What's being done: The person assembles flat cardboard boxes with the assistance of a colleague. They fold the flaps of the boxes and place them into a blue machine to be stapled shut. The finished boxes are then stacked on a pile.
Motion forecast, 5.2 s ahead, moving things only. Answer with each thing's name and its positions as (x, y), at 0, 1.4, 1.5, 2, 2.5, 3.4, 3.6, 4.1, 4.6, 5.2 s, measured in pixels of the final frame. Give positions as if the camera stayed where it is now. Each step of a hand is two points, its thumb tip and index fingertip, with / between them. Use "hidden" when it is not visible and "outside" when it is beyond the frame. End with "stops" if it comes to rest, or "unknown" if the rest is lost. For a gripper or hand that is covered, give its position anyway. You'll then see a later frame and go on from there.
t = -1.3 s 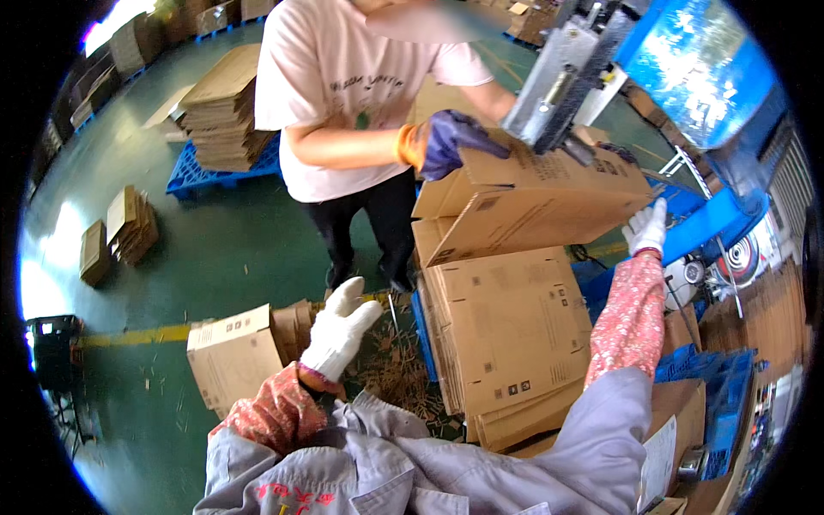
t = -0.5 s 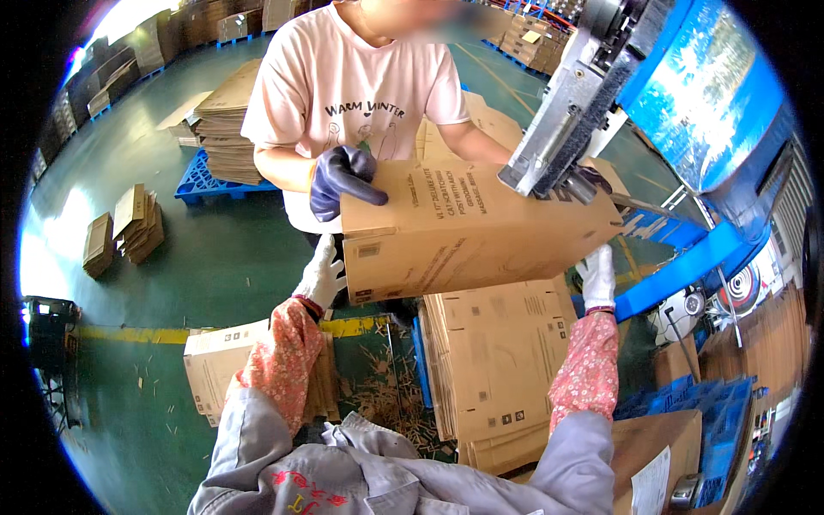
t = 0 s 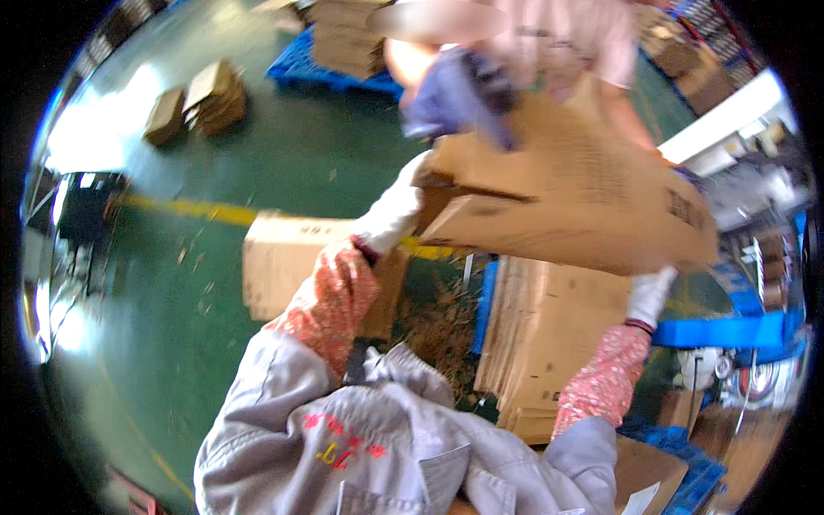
printed brown cardboard box: (560, 193) (328, 248) stops
printed brown cardboard box: hidden hidden hidden (646, 260) (638, 222) (594, 285) stops
left hand: (423, 185)/(440, 157) (349, 258)/(341, 228) (360, 251)/(351, 227) (497, 298)/(524, 266) (541, 316)/(562, 316) (484, 313)/(507, 287) (372, 308)/(369, 275) (304, 324)/(292, 301) (307, 297)/(302, 277) (209, 403)/(216, 417)
right hand: (674, 273)/(660, 270) (462, 309)/(475, 318) (490, 326)/(486, 332) (549, 351)/(539, 346) (530, 332)/(528, 326) (539, 383)/(534, 376) (542, 410)/(520, 398) (432, 362)/(430, 370) (452, 352)/(436, 362) (435, 235)/(415, 238)

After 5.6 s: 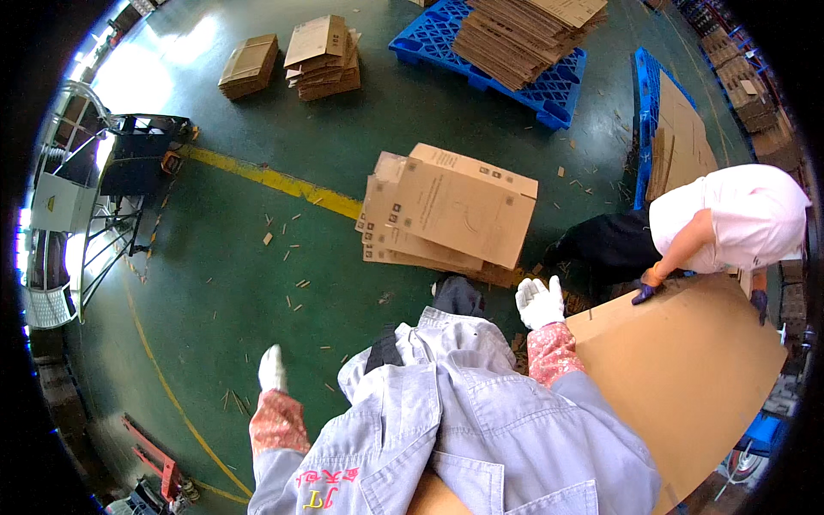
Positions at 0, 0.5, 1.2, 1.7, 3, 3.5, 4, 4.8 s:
left hand: (277, 349)/(276, 350) (393, 248)/(381, 234) (250, 362)/(253, 379) (199, 316)/(207, 329) (267, 65)/(265, 68) (464, 118)/(466, 119) (531, 250)/(527, 248) (584, 312)/(577, 309)
right hand: (557, 281)/(535, 281) (562, 288)/(540, 289) (546, 188)/(522, 185) (520, 170)/(498, 169) (456, 175)/(438, 172) (468, 263)/(461, 250) (517, 412)/(519, 391) (736, 420)/(729, 403)

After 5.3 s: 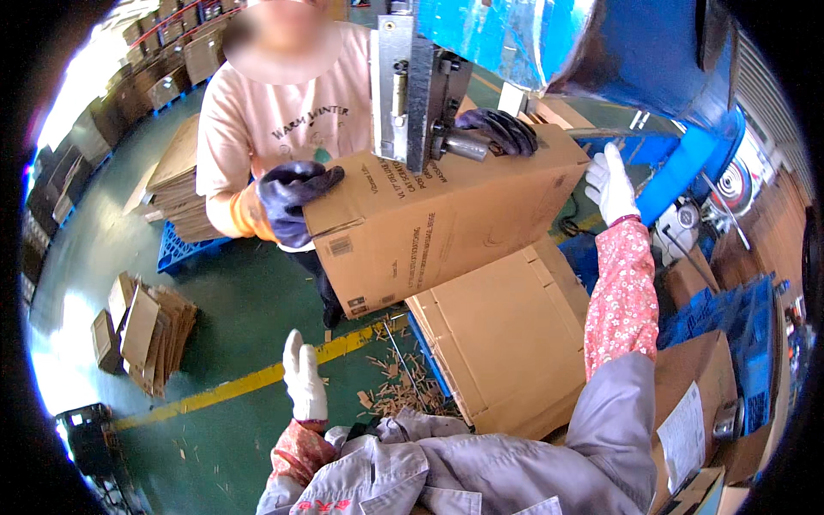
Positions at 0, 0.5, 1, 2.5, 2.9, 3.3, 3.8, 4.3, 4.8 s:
printed brown cardboard box: (444, 212) (451, 217) (455, 216) (366, 247) (329, 288) (239, 366) (264, 433) stops
printed brown cardboard box: (502, 335) (502, 335) (502, 335) (502, 335) (502, 335) (502, 335) (502, 335) (502, 335) (415, 292)
left hand: (307, 349)/(299, 333) (358, 303)/(335, 275) (376, 289)/(319, 253) (283, 320)/(267, 277) (249, 356)/(238, 316) (184, 398)/(167, 356) (277, 488)/(240, 465) (347, 405)/(325, 375) (383, 389)/(407, 364)
right hand: (613, 146)/(597, 157) (607, 152)/(585, 164) (611, 163)/(591, 173) (523, 213)/(510, 208) (501, 232)/(483, 228) (403, 281)/(396, 277) (432, 425)/(447, 400) (502, 416)/(497, 423) (427, 364)/(425, 362)

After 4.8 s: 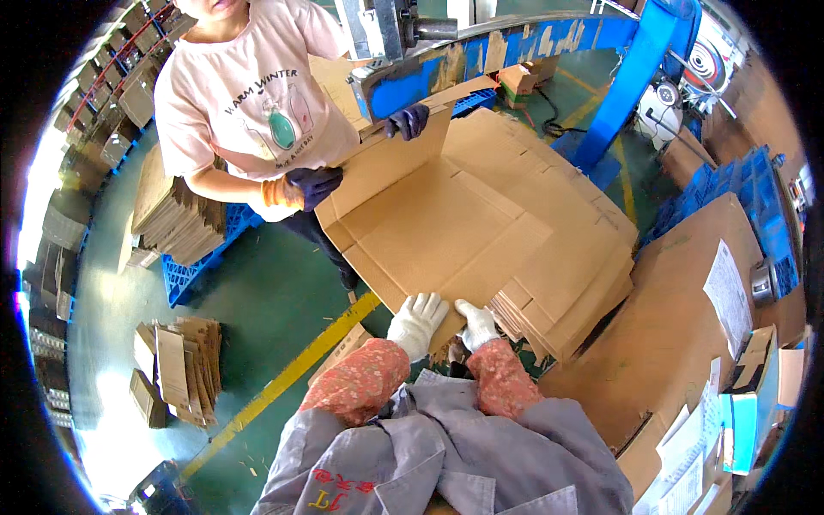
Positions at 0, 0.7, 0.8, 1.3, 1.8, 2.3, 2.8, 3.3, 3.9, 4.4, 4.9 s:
printed brown cardboard box: (431, 225) (464, 140) (458, 137) (441, 135) (445, 136) (460, 131) (460, 131) (460, 131) (401, 162) (353, 200) (264, 328)
left hand: (429, 336)/(445, 303) (380, 192)/(390, 173) (375, 177)/(386, 162) (372, 239)/(337, 211) (372, 235)/(327, 216) (362, 250)/(342, 242) (373, 252)/(354, 245) (369, 261)/(345, 251) (306, 270)/(307, 251) (269, 309)/(270, 290) (239, 446)/(240, 419)
right hand: (464, 298)/(460, 297) (606, 65)/(593, 67) (594, 57)/(585, 60) (529, 33)/(539, 37) (571, 37)/(547, 55) (588, 96)/(562, 113) unknown

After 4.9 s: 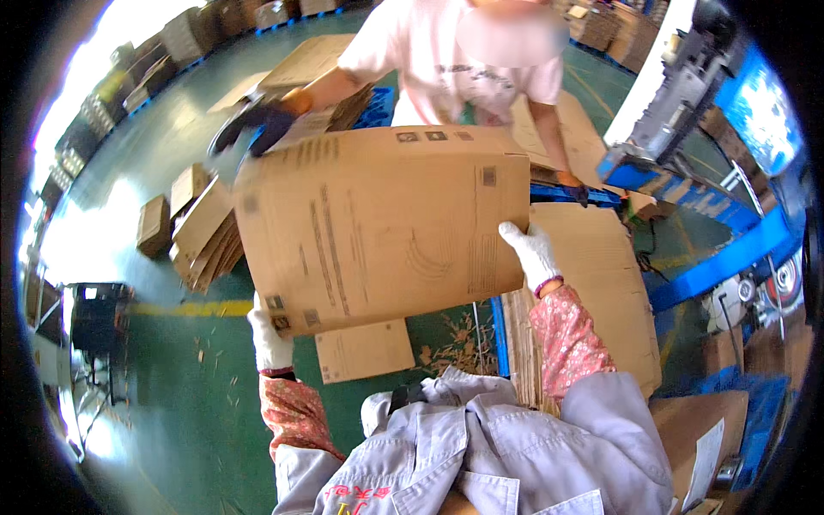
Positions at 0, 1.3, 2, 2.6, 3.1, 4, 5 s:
printed brown cardboard box: (386, 225) (391, 326) stops
printed brown cardboard box: (599, 283) (599, 283) (610, 269) (649, 245) (582, 223) (611, 193) (602, 191)
left hand: (257, 306)/(271, 286) (344, 337)/(341, 342) (490, 304)/(496, 272) (623, 320)/(640, 305) (566, 245)/(569, 238) (563, 182)/(561, 178) (516, 259)/(504, 227)
right hand: (497, 231)/(496, 227) (570, 386)/(553, 386) (568, 398)/(563, 391) (630, 322)/(644, 321) (629, 263)/(642, 254) (702, 188)/(702, 185) (693, 164)/(702, 173)

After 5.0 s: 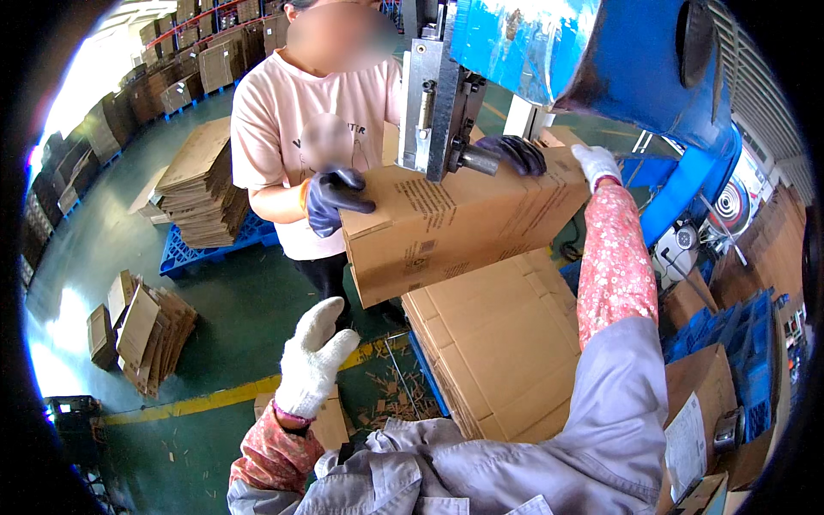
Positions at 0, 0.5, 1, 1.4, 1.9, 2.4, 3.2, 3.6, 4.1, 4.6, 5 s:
printed brown cardboard box: (463, 219) (463, 217) (463, 217) (463, 217) (424, 223) (313, 268) (326, 309) (332, 351) (368, 368) (367, 346) (360, 326)
left hand: (349, 337)/(336, 304) (347, 335)/(341, 319) (353, 321)/(339, 304) (346, 316)/(345, 297) (337, 320)/(321, 305) (225, 366)/(234, 353) (260, 361)/(260, 348) (252, 393)/(261, 388) (261, 392)/(274, 380) (250, 340)/(274, 350) (256, 324)/(270, 327)
right hand: (573, 147)/(589, 152) (606, 199)/(584, 208) (585, 235)/(572, 244) (599, 218)/(580, 227) (601, 213)/(580, 220) (460, 265)/(451, 252) (430, 341)/(440, 331) (433, 374)/(442, 375) (480, 418)/(483, 406) (473, 404)/(478, 398) (460, 386)/(466, 381)

